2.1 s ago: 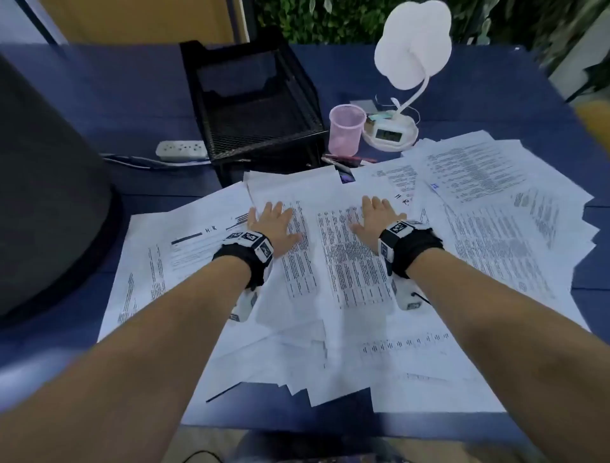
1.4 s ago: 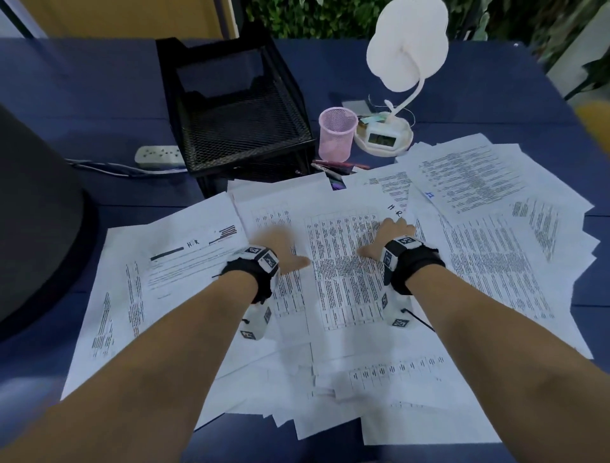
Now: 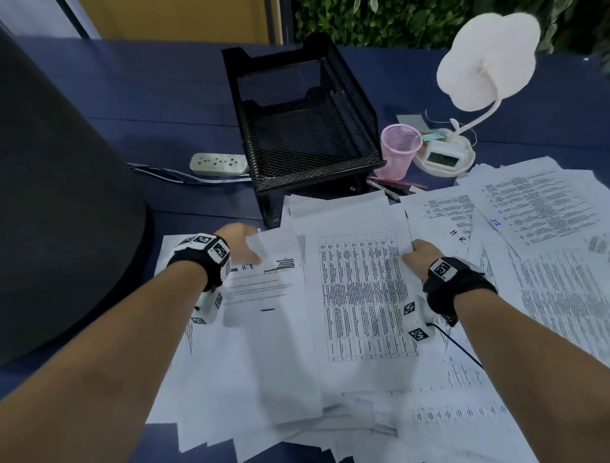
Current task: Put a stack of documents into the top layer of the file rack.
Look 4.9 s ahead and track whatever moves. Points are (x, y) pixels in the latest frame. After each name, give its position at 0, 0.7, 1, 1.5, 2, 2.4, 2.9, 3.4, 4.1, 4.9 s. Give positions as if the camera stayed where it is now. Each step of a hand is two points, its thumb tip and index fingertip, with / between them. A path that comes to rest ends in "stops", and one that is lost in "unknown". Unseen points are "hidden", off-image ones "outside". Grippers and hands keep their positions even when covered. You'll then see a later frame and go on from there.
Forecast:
paper stack with HR letter on top: (262, 325) (262, 325) (262, 325) (262, 325) (262, 325) (316, 338) (335, 305) (371, 283) (403, 252) (403, 206)
left hand: (258, 260)/(253, 233) (292, 219)/(299, 211) (307, 222)/(312, 215) (326, 209)/(336, 201) (356, 216)/(359, 181) (293, 279)/(283, 251) (309, 231)/(302, 227) (317, 238)/(292, 211) (335, 229)/(330, 217) (317, 196)/(303, 172)
right hand: (410, 256)/(410, 256) (434, 231)/(430, 223) (428, 228)/(424, 225) (428, 234)/(425, 235) (404, 252)/(406, 247) (413, 262)/(414, 257) (411, 255)/(415, 253) (407, 268)/(405, 259) (443, 245)/(444, 216) (433, 225)/(448, 194)

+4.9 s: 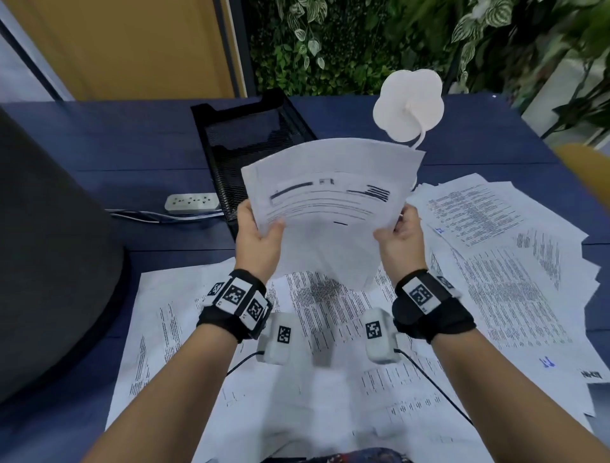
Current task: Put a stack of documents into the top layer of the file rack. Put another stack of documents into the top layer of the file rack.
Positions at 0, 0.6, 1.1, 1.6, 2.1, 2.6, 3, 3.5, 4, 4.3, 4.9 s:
paper stack with HR letter on top: (331, 212) (310, 194) (247, 148) (234, 141) (250, 139) stops
paper stack with printed table: (326, 307) (326, 307) (326, 307) (326, 307) (326, 307) (326, 307) (322, 298) (303, 251) (289, 155) (290, 137) (301, 230)
left hand: (278, 218)/(264, 199) (275, 219)/(270, 207) (241, 208)/(230, 182) (241, 197)/(234, 196) (252, 223)/(247, 217) (267, 256)/(268, 244) (270, 263)/(252, 254) (259, 219)/(259, 205) (226, 152)/(225, 139) (228, 137)/(219, 119) (259, 218)/(251, 214)
right hand: (377, 233)/(384, 207) (360, 239)/(362, 233) (333, 201)/(323, 193) (318, 185)/(322, 174) (314, 193)/(317, 189) (352, 243)/(355, 238) (357, 282)/(361, 263) (347, 250)/(364, 238) (345, 174)/(345, 160) (351, 154)/(353, 139) (338, 222)/(342, 198)

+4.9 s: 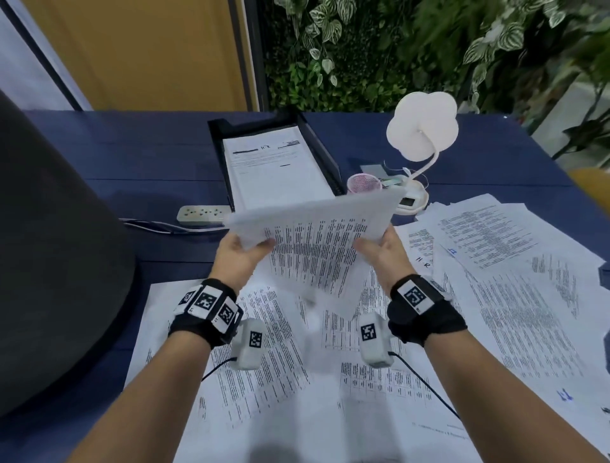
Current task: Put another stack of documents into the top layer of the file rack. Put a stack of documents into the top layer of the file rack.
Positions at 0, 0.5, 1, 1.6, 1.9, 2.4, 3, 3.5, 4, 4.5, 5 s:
paper stack with printed table: (315, 248) (310, 229) (298, 222) (282, 161) (276, 154) (270, 169) (275, 179) stops
paper stack marked with red IT: (348, 329) (348, 329) (348, 329) (348, 329) (348, 329) (348, 329) (348, 329) (348, 329) (354, 301) (366, 299) (360, 310)
left hand: (274, 236)/(266, 232) (277, 235)/(269, 220) (263, 224)/(258, 212) (259, 227)/(243, 198) (249, 209)/(245, 194) (264, 228)/(261, 222) (226, 306)/(216, 282) (224, 332)/(196, 303) (259, 330)/(235, 298) (338, 299)/(315, 268) (323, 295)/(311, 285)
right hand: (353, 243)/(358, 218) (355, 244)/(357, 223) (346, 266)/(349, 266) (343, 216)/(338, 212) (337, 192)/(330, 185) (335, 196)/(335, 189) (318, 299)/(317, 287) (348, 311)/(383, 299) (363, 318)/(389, 299) (368, 316)/(385, 291) (395, 284)/(420, 281)

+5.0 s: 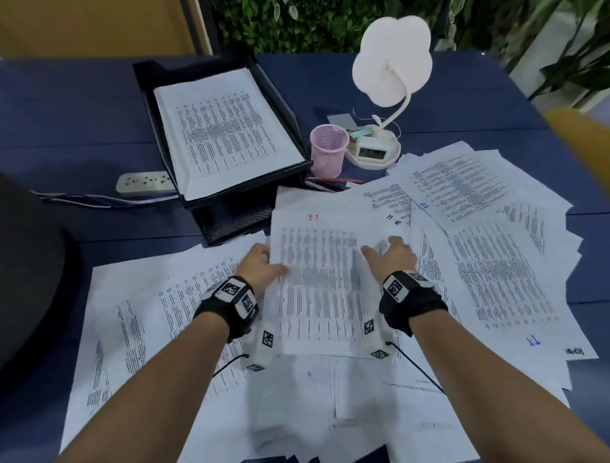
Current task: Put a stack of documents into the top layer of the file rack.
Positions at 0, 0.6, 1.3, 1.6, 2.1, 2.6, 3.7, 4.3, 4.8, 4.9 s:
paper stack marked with red IT: (320, 282) (304, 306) (307, 331) (309, 346) (294, 315) (262, 251) (289, 196) (298, 180) (229, 121) (226, 108)
left hand: (288, 263)/(275, 254) (267, 283)/(256, 294) (211, 297)/(195, 269) (197, 230)/(196, 226) (230, 161)/(236, 165) (235, 166)/(239, 180) (235, 191)/(219, 170) (253, 216)/(244, 212) (204, 177)/(170, 146) (203, 183)/(184, 155)
right hand: (364, 245)/(391, 240) (348, 263)/(358, 254) (346, 277)/(348, 271) (338, 284)/(339, 278) (330, 259)/(328, 248) (311, 219)/(308, 208) (341, 187)/(341, 165) (343, 235)/(339, 215) (324, 190)/(316, 183) (313, 174)/(305, 163)

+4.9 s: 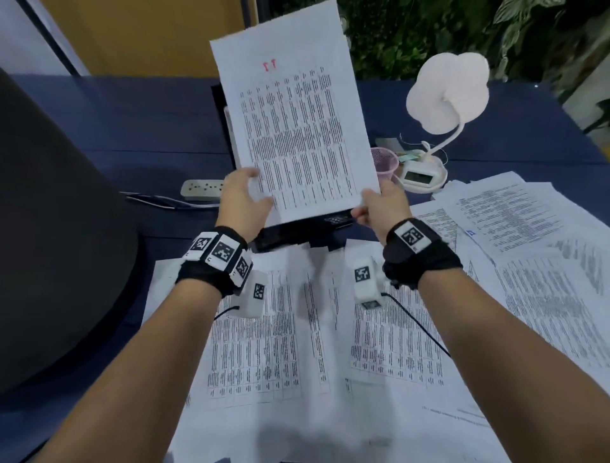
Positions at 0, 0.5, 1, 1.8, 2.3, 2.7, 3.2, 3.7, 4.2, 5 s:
paper stack marked with red IT: (294, 129) (268, 148) (250, 154) stops
thick paper stack with printed table: (255, 342) (255, 342) (255, 342) (243, 342) (239, 347) (243, 343) (251, 348) (246, 345) (227, 327) (227, 192)
left hand: (269, 194)/(255, 168) (241, 222)/(236, 203) (228, 290)/(199, 273) (233, 302)/(216, 286) (228, 310)/(221, 285) (233, 303)/(214, 282) (245, 293)/(234, 274) (236, 296)/(228, 280) (210, 269)/(208, 252) (216, 184)/(200, 163)
right hand: (368, 194)/(361, 183) (338, 182)/(344, 176) (334, 217)/(333, 213) (318, 283)/(320, 262) (317, 285)/(334, 252) (319, 285)/(333, 253) (317, 287)/(331, 256) (320, 284)/(334, 252) (310, 272)/(334, 246) (323, 195)/(326, 184)

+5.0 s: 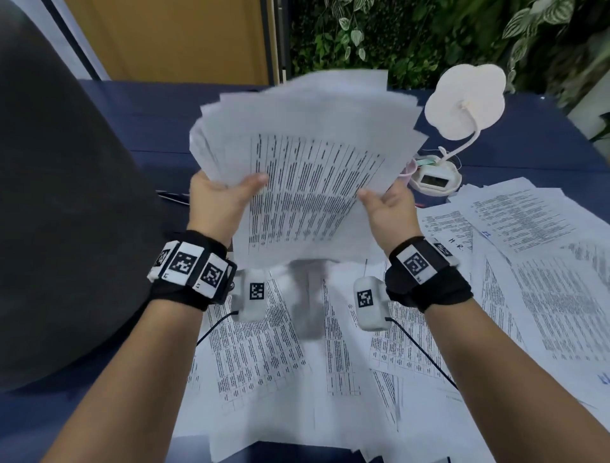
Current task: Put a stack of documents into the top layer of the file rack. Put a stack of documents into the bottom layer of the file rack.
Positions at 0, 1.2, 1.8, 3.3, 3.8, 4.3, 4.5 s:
thick paper stack with printed table: (307, 177) (315, 210) (319, 199) (309, 149) stops
bundle of printed sheets: (338, 348) (338, 348) (338, 348) (338, 348) (338, 348) (338, 348) (347, 336)
left hand: (267, 177)/(255, 158) (275, 214)/(265, 197) (281, 201)/(277, 193) (288, 204)/(287, 183) (307, 280)/(301, 255) (341, 292)/(317, 282) (363, 303)/(340, 282)
right hand: (361, 191)/(366, 180) (365, 217)/(372, 195) (363, 224)/(364, 211) (372, 191)/(371, 179) (401, 279)/(401, 268) (423, 292)/(450, 277) (423, 291)/(447, 278)

